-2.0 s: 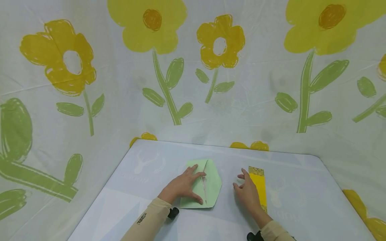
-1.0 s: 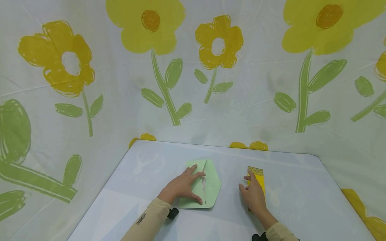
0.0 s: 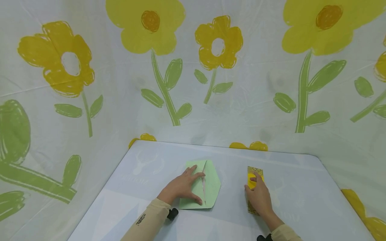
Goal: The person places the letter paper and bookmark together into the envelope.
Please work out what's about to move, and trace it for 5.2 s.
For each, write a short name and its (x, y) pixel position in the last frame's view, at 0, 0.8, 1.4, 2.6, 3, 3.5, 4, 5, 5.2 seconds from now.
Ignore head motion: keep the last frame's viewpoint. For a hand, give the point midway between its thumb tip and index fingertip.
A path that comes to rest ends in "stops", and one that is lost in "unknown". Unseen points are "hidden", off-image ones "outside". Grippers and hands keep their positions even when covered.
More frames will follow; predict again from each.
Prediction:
right hand: (249, 180) (255, 182) (259, 183) (258, 185) (257, 185) (257, 185) (260, 185) stops

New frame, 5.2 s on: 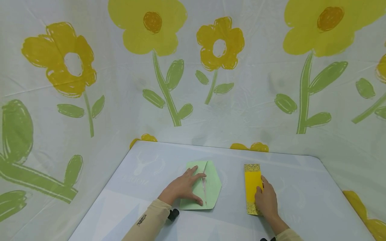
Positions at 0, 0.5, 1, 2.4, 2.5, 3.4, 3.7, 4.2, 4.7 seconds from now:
yellow bookmark with patterned ends: (253, 187) (252, 186) (249, 187) (241, 185) (241, 185) (237, 184) (237, 184) (234, 183) (232, 183)
right hand: (261, 183) (260, 183) (257, 183) (249, 180) (248, 180) (245, 178) (244, 178) (242, 178) (239, 178)

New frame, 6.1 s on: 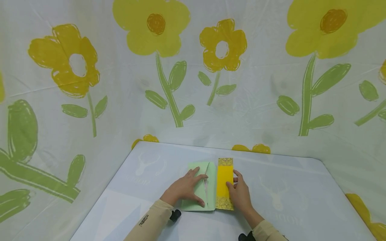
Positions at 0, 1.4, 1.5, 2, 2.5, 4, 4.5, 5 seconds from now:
yellow bookmark with patterned ends: (224, 183) (218, 184) (218, 185) (217, 185) (215, 185) (213, 184) stops
right hand: (230, 177) (223, 179) (223, 179) (222, 180) (220, 180) (219, 180) (215, 181) (214, 180)

